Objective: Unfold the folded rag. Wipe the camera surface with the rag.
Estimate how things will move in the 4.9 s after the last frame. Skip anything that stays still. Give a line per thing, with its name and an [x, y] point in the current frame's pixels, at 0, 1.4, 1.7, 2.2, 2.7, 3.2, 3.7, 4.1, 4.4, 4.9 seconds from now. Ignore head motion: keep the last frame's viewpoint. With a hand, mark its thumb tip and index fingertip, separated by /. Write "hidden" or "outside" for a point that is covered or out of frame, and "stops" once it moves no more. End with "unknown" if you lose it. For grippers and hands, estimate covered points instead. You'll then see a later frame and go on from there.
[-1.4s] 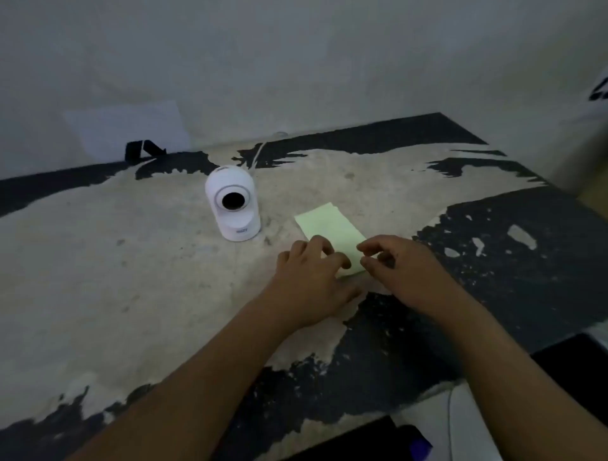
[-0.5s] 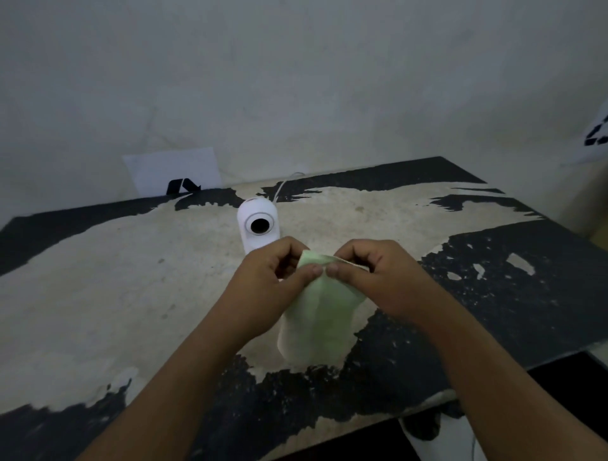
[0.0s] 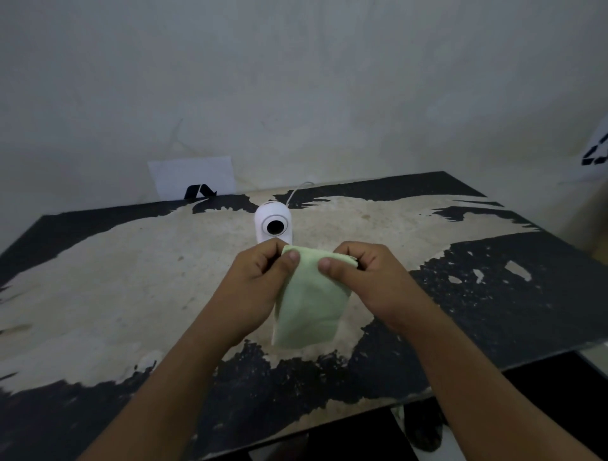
light green rag: [312, 295] [288, 281] [314, 224] [293, 219] [293, 211] [293, 212] [294, 220] [286, 242] [263, 252] [247, 231]
left hand: [295, 249]/[300, 268] [282, 251]/[294, 256] [269, 245]/[254, 228] [283, 252]/[262, 219] [284, 251]/[260, 220] [285, 252]/[260, 221] [286, 250]/[260, 222] [264, 241]/[254, 223] [252, 242]/[252, 246] [256, 229]/[262, 228]
right hand: [319, 261]/[328, 280] [288, 269]/[289, 257] [318, 218]/[321, 224] [295, 210]/[287, 215] [286, 210]/[285, 209] [289, 211]/[284, 213] [280, 229]/[280, 226] [295, 238]/[283, 238] [272, 236]/[273, 228] [278, 209]/[281, 202]

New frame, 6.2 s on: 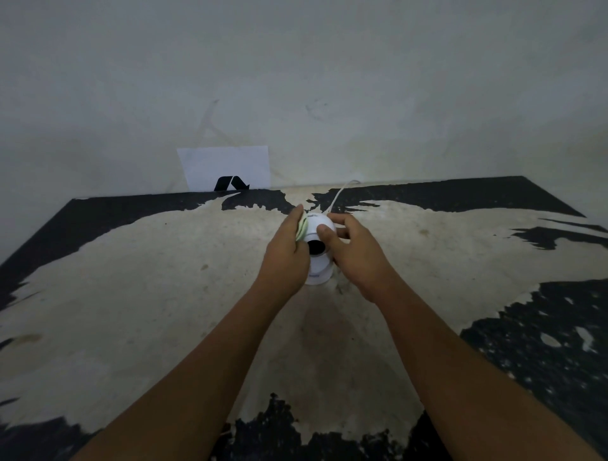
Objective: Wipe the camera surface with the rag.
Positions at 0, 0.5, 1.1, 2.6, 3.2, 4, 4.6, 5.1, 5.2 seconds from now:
light green rag: [302, 228] [305, 288] [328, 200] hidden [322, 214] [338, 236] [314, 281] [308, 264] [314, 270]
left hand: [302, 235]/[299, 210] [297, 276]/[318, 273] [302, 236]/[284, 207] [325, 272]/[293, 235] [324, 271]/[294, 234] [323, 273]/[294, 235] [308, 280]/[300, 267] [298, 252]/[293, 254] [304, 253]/[291, 248]
right hand: [319, 225]/[323, 216] [322, 223]/[321, 215] [343, 197]/[343, 202] [305, 197]/[307, 210] [303, 198]/[304, 213] [324, 224]/[319, 237] [319, 264]/[311, 265] [318, 213]/[312, 210] [318, 214]/[312, 210]

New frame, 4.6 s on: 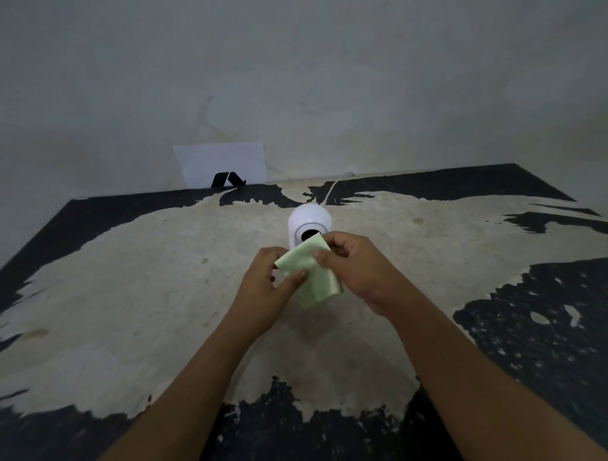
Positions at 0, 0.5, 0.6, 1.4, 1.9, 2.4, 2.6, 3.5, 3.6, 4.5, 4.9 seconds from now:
light green rag: [311, 269] [304, 254] [311, 259] [323, 261] [318, 258] [321, 265] [327, 266] [317, 268] [325, 268] [309, 266] [291, 262]
left hand: [305, 268]/[297, 256] [295, 242]/[290, 244] [301, 244]/[288, 239] [316, 244]/[292, 227] [310, 246]/[291, 227] [319, 249]/[293, 227] [324, 248]/[295, 228] [287, 261]/[304, 249] [277, 240]/[291, 219] [305, 210]/[305, 206] [305, 209]/[311, 202]
right hand: [315, 252]/[307, 253] [313, 203]/[307, 201] [313, 204]/[307, 201] [313, 206]/[308, 203] [313, 206]/[309, 202] [312, 206]/[309, 202] [313, 206]/[310, 202] [325, 262]/[326, 260] [331, 261]/[330, 261] [293, 259]/[329, 226] [286, 254]/[330, 225]

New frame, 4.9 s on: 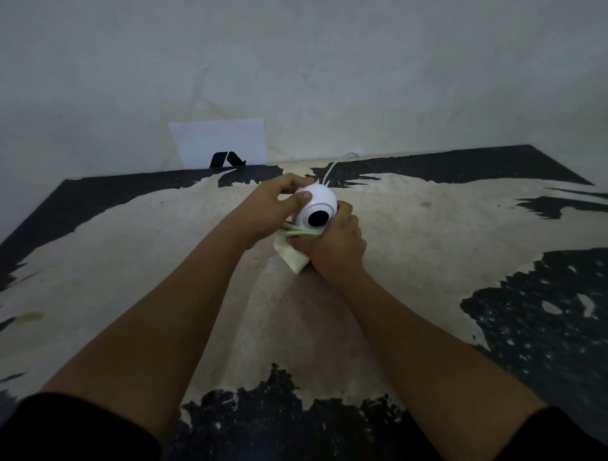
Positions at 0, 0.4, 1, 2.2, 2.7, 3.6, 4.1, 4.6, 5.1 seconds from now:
light green rag: [293, 247] [332, 252] [300, 256] [340, 248] [318, 242] [330, 229] [305, 219] [326, 230] [317, 231]
left hand: [308, 191]/[314, 184] [309, 192]/[315, 186] [309, 193]/[315, 188] [307, 192]/[315, 181] [308, 251]/[300, 244] [331, 219]/[300, 197] [303, 208]/[295, 199] [332, 227]/[300, 194] [315, 221]/[299, 194]
right hand: [287, 238]/[333, 208] [321, 246]/[331, 206] [292, 251]/[335, 208] [337, 237]/[353, 243] [317, 233]/[316, 234] [324, 185]/[316, 183] stops

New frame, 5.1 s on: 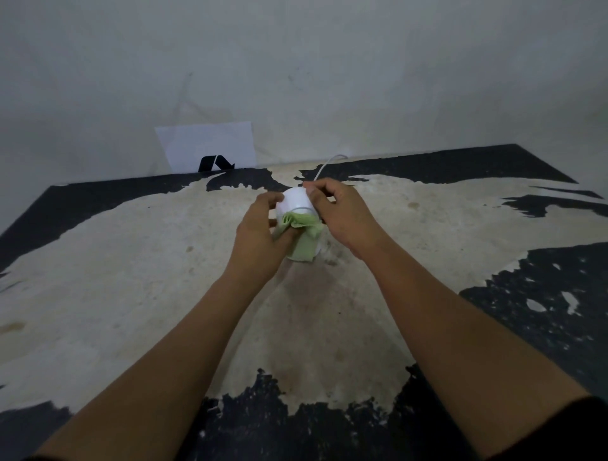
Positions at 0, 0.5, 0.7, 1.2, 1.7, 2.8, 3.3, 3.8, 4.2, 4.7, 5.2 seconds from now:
light green rag: [302, 234] [297, 234] [312, 233] [285, 192] [303, 169] [324, 221] [312, 179] [266, 157] [302, 185] [292, 183] [275, 228]
left hand: [300, 223]/[284, 196] [301, 226]/[282, 197] [308, 218]/[285, 196] [268, 185]/[273, 187] [292, 192]/[280, 180] [290, 195]/[284, 175] [297, 196]/[277, 156] [259, 160]/[251, 167] [287, 172]/[307, 197] [270, 167]/[307, 191] [275, 223]/[282, 248]
right hand: [309, 187]/[301, 186] [311, 188]/[303, 185] [311, 187]/[303, 185] [295, 204]/[294, 175] [311, 177]/[315, 179] [317, 173]/[293, 207] [317, 176]/[300, 174] [300, 186]/[312, 176] [302, 190]/[317, 181] [303, 189]/[315, 185] [302, 187]/[311, 193]

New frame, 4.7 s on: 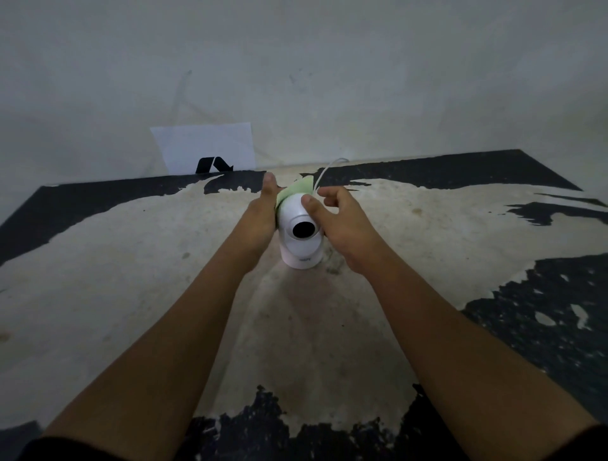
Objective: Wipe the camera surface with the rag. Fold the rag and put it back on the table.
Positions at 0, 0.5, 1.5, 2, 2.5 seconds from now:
light green rag: [295, 189] [277, 236] [346, 283] [380, 302] [436, 318]
left hand: [272, 173]/[311, 197] [276, 231]/[283, 256] [338, 278]/[350, 284] [375, 275]/[373, 297] [397, 350]/[408, 355]
right hand: [306, 195]/[318, 191] [306, 193]/[313, 199] [357, 262]/[342, 268] [394, 279]/[381, 286] [432, 262]/[416, 263]

